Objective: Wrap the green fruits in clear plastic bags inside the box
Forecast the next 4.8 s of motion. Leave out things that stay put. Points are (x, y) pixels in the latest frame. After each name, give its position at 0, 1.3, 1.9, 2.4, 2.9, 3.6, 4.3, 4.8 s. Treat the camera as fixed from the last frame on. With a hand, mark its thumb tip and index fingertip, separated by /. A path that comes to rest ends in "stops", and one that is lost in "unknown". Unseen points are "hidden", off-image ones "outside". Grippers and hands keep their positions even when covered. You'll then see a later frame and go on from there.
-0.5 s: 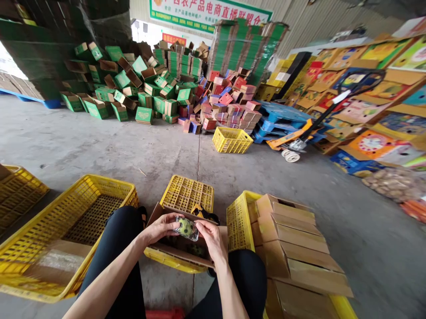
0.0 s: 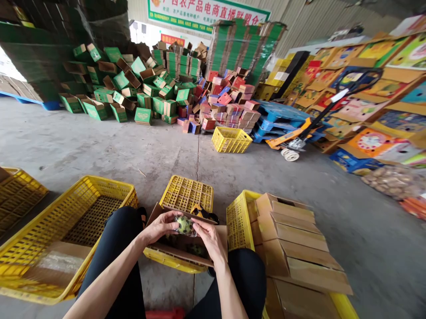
right hand: (193, 224)/(190, 219) (192, 227)/(190, 217) (191, 229)/(192, 212) (193, 225)/(189, 218) (194, 225)/(191, 218) (188, 233)/(189, 217) (186, 237)/(186, 218) (196, 221)/(194, 219)

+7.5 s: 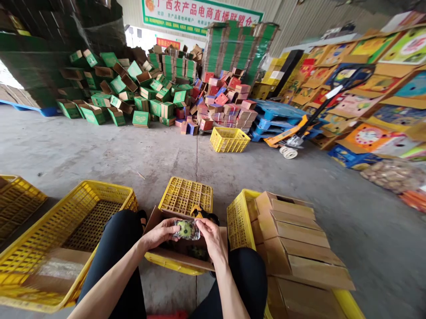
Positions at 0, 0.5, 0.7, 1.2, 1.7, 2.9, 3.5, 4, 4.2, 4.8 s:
spotted green fruit in clear plastic bag: (186, 229) (186, 223) (185, 222) (184, 222) (184, 224) (184, 223) (184, 220) (183, 220) (184, 219) (181, 223)
left hand: (180, 228)/(185, 223) (178, 225)/(182, 218) (178, 224)/(181, 216) (179, 228)/(182, 213) (178, 229)/(182, 211) (177, 226)/(180, 212) (177, 228)/(180, 209) (177, 221)/(177, 216) (178, 226)/(180, 213) (177, 229)/(182, 209)
right hand: (197, 220)/(194, 220) (199, 219)/(196, 219) (196, 222)/(194, 218) (194, 223)/(190, 218) (193, 223)/(190, 220) (194, 221)/(193, 214) (195, 222)/(193, 216) (189, 227)/(189, 214) (192, 224)/(188, 217) (189, 225)/(186, 235)

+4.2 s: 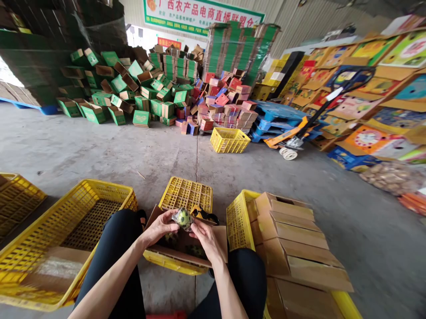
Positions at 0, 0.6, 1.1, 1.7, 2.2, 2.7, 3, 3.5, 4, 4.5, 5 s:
right hand: (192, 224)/(188, 217) (189, 225)/(185, 235) (189, 227)/(185, 235) (192, 228)/(185, 226) (192, 226)/(190, 218) (194, 222)/(189, 221) (190, 224)/(187, 219) (181, 236)/(185, 216) (187, 230)/(188, 217) (194, 222)/(193, 224) (196, 221)/(196, 223)

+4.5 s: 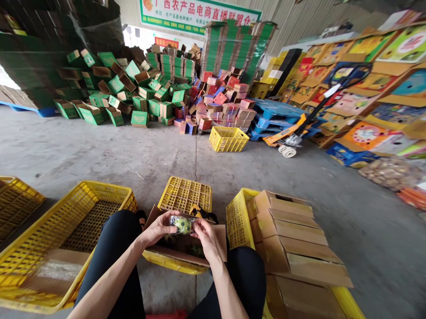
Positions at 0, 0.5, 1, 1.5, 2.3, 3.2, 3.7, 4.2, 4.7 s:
left hand: (176, 230)/(179, 213) (176, 228)/(181, 213) (177, 230)/(181, 208) (177, 224)/(178, 217) (175, 224)/(176, 204) (178, 231)/(181, 220) (177, 221)/(181, 216) (177, 222)/(183, 219) (176, 227)/(177, 214)

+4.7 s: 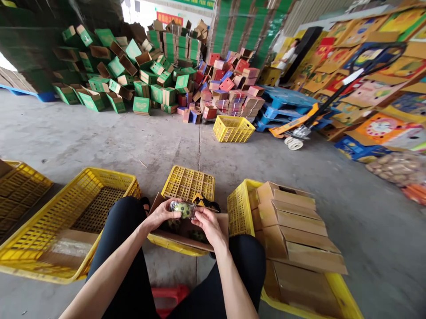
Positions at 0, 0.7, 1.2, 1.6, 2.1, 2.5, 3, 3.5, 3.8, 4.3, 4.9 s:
bright green fruit in clear plastic bag: (198, 236) (195, 235) (198, 217) (189, 209) stops
left hand: (181, 214)/(182, 202) (180, 212)/(175, 210) (173, 212)/(179, 205) (190, 215)/(192, 208) (187, 209)/(186, 208) (182, 203)/(179, 210) (184, 210)/(187, 204) (183, 208)/(185, 204) (183, 207)/(185, 205) (181, 205)/(183, 203) (185, 212)/(185, 195)
right hand: (195, 212)/(194, 212) (191, 234)/(197, 234) (205, 212)/(207, 212) (198, 210)/(198, 207) (199, 206)/(199, 210) (200, 208)/(199, 209) (201, 208)/(200, 208) (201, 208)/(201, 212) (200, 210)/(199, 208) (205, 208)/(200, 207) (201, 209)/(202, 197)

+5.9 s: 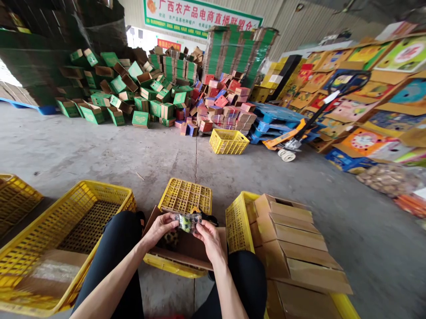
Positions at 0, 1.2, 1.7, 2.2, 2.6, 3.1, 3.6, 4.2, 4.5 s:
left hand: (179, 222)/(178, 222) (179, 223)/(181, 219) (180, 228)/(182, 220) (180, 226)/(183, 217) (182, 231)/(184, 220) (183, 234)/(185, 224) (179, 227)/(181, 219) (179, 222)/(180, 222) (176, 218)/(180, 214)
right hand: (196, 223)/(196, 222) (195, 226)/(192, 219) (191, 226)/(191, 217) (189, 228)/(191, 219) (187, 230)/(187, 222) (190, 226)/(189, 226) (193, 224)/(195, 214) (196, 222)/(194, 220) (196, 223)/(194, 222)

